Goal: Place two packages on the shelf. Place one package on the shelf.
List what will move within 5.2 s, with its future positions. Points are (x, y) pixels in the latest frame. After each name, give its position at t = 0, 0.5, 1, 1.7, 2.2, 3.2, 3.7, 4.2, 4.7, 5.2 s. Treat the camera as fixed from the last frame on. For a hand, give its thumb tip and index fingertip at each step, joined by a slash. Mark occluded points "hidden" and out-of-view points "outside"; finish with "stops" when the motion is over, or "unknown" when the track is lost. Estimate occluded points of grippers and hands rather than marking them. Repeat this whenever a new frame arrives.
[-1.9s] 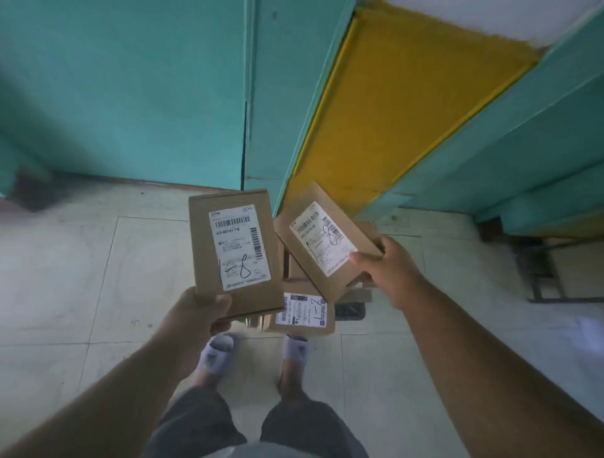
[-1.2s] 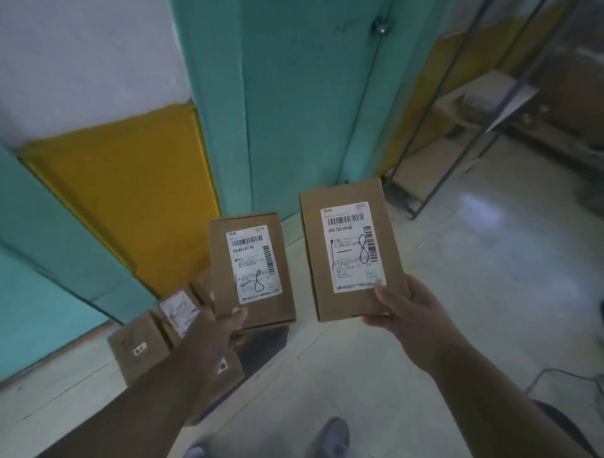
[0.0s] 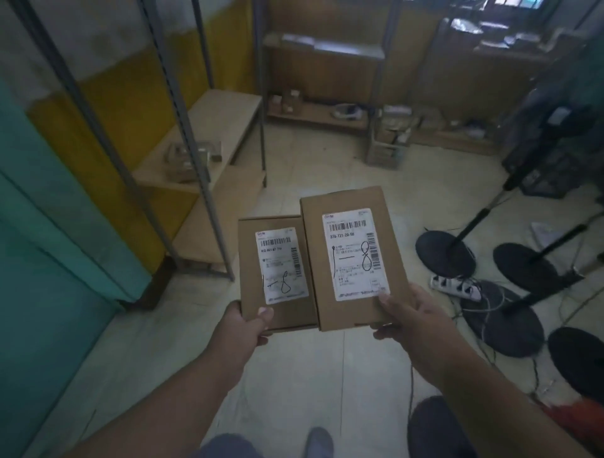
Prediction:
small flat cardboard box marked 1-8: (277, 274) (293, 167) (293, 143) (270, 165) (255, 205) (217, 233) (215, 234) (215, 234) (215, 234) hidden
larger flat cardboard box marked 1-8: (356, 258) (347, 121) (334, 100) (286, 124) (263, 172) (227, 210) (226, 216) (232, 207) (232, 207) hidden
left hand: (269, 308)/(263, 304) (287, 184)/(283, 184) (299, 154)/(296, 155) (281, 170)/(278, 174) (267, 209)/(264, 213) (225, 236)/(219, 243) (248, 227)/(241, 230) (287, 217)/(279, 222) (334, 235)/(328, 249) (298, 353)/(294, 387)
right hand: (381, 295)/(376, 285) (363, 157)/(361, 157) (348, 122)/(345, 123) (301, 133)/(298, 134) (274, 174)/(273, 178) (234, 208)/(235, 210) (235, 213)/(234, 208) (272, 199)/(264, 200) (302, 185)/(282, 187) (228, 304)/(186, 324)

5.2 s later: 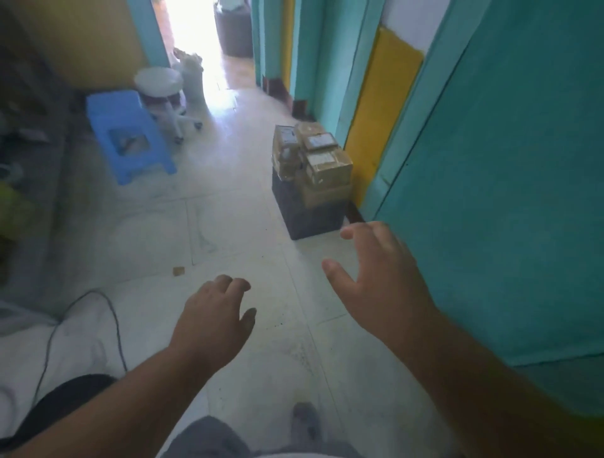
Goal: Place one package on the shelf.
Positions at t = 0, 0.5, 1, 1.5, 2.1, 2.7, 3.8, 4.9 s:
thick cardboard box with black-and-white 1-7 label: (287, 146) (287, 146) (287, 146) (287, 146) (287, 141) (297, 87) (271, 120) hidden
left hand: (254, 308)/(247, 284) (220, 152)/(217, 141) (259, 92)/(259, 87) (273, 80)/(278, 80) (278, 126)/(277, 127) (290, 76)/(295, 78) (260, 120)/(288, 107) unknown
right hand: (325, 257)/(341, 230) (261, 99)/(278, 90) (293, 48)/(305, 44) (293, 56)/(306, 58) (297, 130)/(306, 135) (300, 79)/(304, 82) (269, 103)/(279, 113) unknown

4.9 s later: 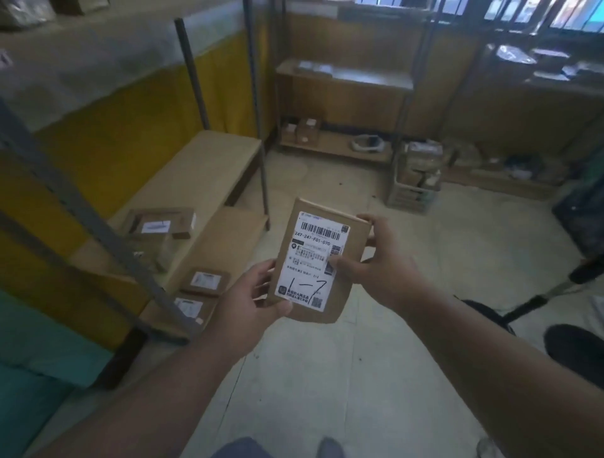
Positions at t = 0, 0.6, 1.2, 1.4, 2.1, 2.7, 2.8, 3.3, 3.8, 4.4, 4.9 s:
thick cardboard box with black-and-white 1-7 label: (319, 262) (243, 160) (190, 169) (181, 173) (173, 183) stops
left hand: (290, 305)/(282, 260) (235, 177)/(223, 158) (204, 170)/(188, 169) (193, 171)/(180, 173) (190, 178)/(181, 186) (259, 294)/(246, 319) (264, 324)/(251, 355) outside unknown
right hand: (334, 258)/(354, 218) (249, 141)/(251, 119) (192, 149)/(179, 136) (181, 155)/(167, 144) (177, 166)/(160, 160) (222, 250)/(190, 257) (221, 279)/(183, 292) outside unknown

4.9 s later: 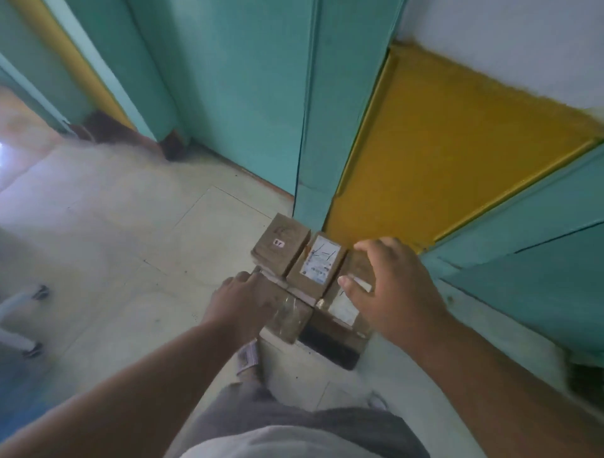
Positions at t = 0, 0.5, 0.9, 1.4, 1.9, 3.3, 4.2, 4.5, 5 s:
taped cardboard box with blue-corner 1-7 label and small sticker: (280, 244) (280, 244) (281, 243) (259, 235) (327, 284) hidden hidden hidden hidden
left hand: (271, 299)/(267, 279) (259, 265)/(257, 259) (260, 252)/(256, 248) (224, 260)/(231, 250) (267, 269)/(289, 254) unknown
right hand: (341, 275)/(356, 243) (294, 233)/(306, 220) (295, 228)/(302, 219) (292, 209)/(298, 226) (379, 307)/(402, 310) unknown

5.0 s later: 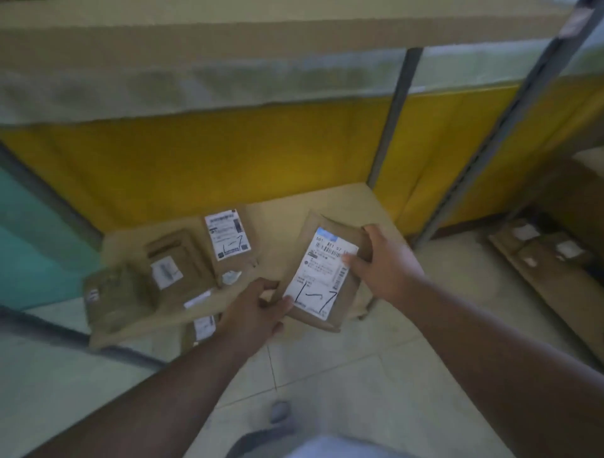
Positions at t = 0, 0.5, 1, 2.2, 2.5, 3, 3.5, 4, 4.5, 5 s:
taped cardboard box with blue-corner 1-7 label and small sticker: (323, 272) (297, 235) (282, 240) hidden hidden hidden hidden hidden hidden hidden
left hand: (292, 297)/(283, 292) (288, 261)/(282, 259) (282, 257)/(269, 266) outside unknown
right hand: (343, 252)/(360, 233) (302, 213)/(308, 197) (294, 224)/(290, 204) outside unknown

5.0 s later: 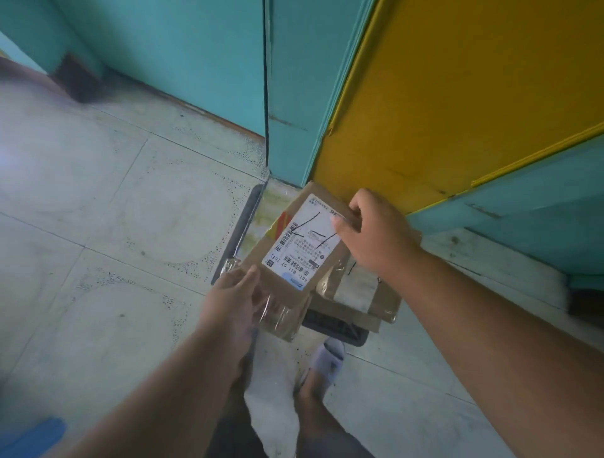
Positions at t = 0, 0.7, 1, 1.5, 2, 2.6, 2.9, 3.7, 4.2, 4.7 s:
cardboard box with red-yellow tape marked 1-7: (302, 243) outside outside hidden hidden hidden hidden outside outside outside
left hand: (258, 272)/(259, 274) outside unknown
right hand: (334, 215)/(350, 215) outside unknown

